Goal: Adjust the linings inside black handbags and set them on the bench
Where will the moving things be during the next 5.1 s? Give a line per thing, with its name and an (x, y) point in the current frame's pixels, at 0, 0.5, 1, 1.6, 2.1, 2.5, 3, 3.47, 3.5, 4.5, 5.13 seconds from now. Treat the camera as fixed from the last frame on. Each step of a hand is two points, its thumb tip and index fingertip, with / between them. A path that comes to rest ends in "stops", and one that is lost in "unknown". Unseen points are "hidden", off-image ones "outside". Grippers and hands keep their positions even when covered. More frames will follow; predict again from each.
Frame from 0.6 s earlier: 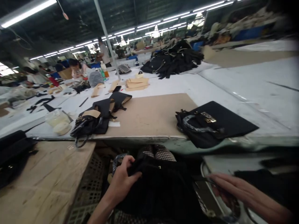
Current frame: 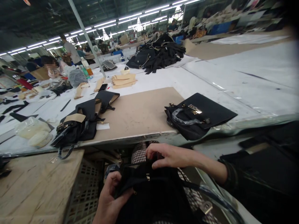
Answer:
black handbag with gold clasp: (152, 196) (135, 203) (131, 209) (133, 217) (137, 215) (137, 214) (137, 218) (139, 220) (139, 220) (144, 217) (160, 222)
left hand: (132, 186)/(123, 182) (115, 199)/(109, 196) (111, 185)/(112, 180) (111, 195)/(115, 194) (115, 194)/(117, 198) (119, 187)/(119, 190) (128, 185)/(125, 192) (128, 190)/(125, 199) (128, 190)/(125, 198) (145, 181)/(137, 184) (124, 189)/(115, 195)
right hand: (153, 167)/(149, 159) (134, 174)/(138, 172) (136, 172)/(140, 174) (142, 177)/(148, 180) (144, 175)/(149, 177) (144, 174)/(148, 176) (144, 177)/(148, 179) (144, 178)/(149, 181) (144, 178)/(148, 180) (163, 186)/(158, 162) (192, 204)/(175, 168)

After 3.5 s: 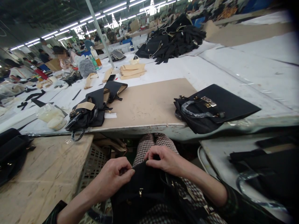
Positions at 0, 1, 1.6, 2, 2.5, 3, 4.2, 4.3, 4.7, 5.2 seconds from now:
black handbag with gold clasp: (142, 195) (147, 194) (161, 199) (163, 191) (171, 184) (173, 184) (169, 184) (169, 185) (166, 184) (167, 184)
left hand: (133, 170)/(130, 177) (149, 165)/(141, 168) (129, 169)/(121, 173) (142, 168)/(152, 159) (158, 163)/(155, 163) (158, 155)/(153, 158) (160, 151)/(153, 155) stops
right hand: (148, 162)/(152, 165) (167, 170)/(163, 149) (195, 188)/(180, 156) (190, 185)/(179, 160) (195, 177)/(187, 159) (192, 172)/(188, 162) (187, 169)/(188, 178) (182, 167)/(191, 179) (163, 156)/(166, 161) (165, 156)/(169, 162)

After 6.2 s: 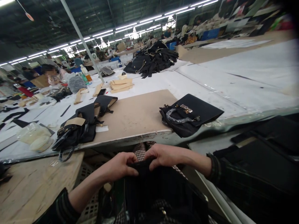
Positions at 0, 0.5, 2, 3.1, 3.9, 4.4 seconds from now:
black handbag with gold clasp: (156, 194) (158, 194) (149, 202) (146, 201) (147, 200) (147, 199)
left hand: (138, 174)/(139, 167) (145, 168)/(145, 170) (136, 192)/(147, 174) (129, 186)/(125, 180) (130, 179)/(127, 176) (129, 179)/(127, 176)
right hand: (152, 170)/(146, 168) (151, 166)/(148, 167) (147, 172)/(139, 168) (136, 169)/(136, 167) (136, 168)/(136, 166) (137, 167)/(137, 168)

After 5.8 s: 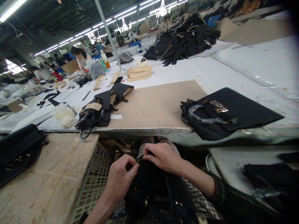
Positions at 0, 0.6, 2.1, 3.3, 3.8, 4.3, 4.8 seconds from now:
black handbag with gold clasp: (154, 192) (154, 190) (151, 202) (152, 191) (146, 181) (149, 193) (151, 192)
left hand: (137, 164)/(136, 168) (138, 162)/(131, 164) (132, 195)/(133, 192) (130, 171)/(131, 171) (133, 174)/(131, 180) (129, 173)/(125, 181) (135, 167)/(139, 159)
right hand: (145, 157)/(147, 156) (147, 157)/(143, 159) (141, 174)/(138, 174) (159, 165)/(159, 168) (156, 174)/(159, 171) (153, 157)/(151, 163) (154, 163)/(149, 163)

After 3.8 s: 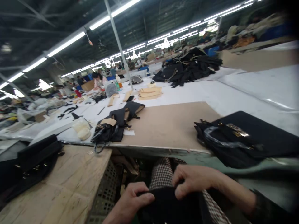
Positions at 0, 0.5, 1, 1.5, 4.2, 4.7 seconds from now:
black handbag with gold clasp: (168, 207) (173, 223) (175, 222) (177, 223) (179, 212) (177, 203)
left hand: (153, 197)/(151, 204) (148, 195)/(144, 205) (155, 189)/(157, 180) (165, 184)/(167, 185) (152, 203)/(153, 201) (158, 189)/(160, 188)
right hand: (179, 199)/(181, 197) (174, 179)/(171, 186) (174, 186)/(168, 186) (176, 187)/(171, 188) (226, 208)/(215, 201) (172, 170)/(173, 162)

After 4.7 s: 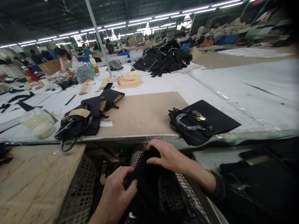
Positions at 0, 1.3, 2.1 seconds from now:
black handbag with gold clasp: (152, 190) (134, 187) (133, 194)
left hand: (135, 180)/(137, 178) (117, 178)/(118, 176) (113, 184)/(112, 181)
right hand: (149, 159)/(150, 150) (134, 158)/(137, 158) (133, 165)/(139, 165)

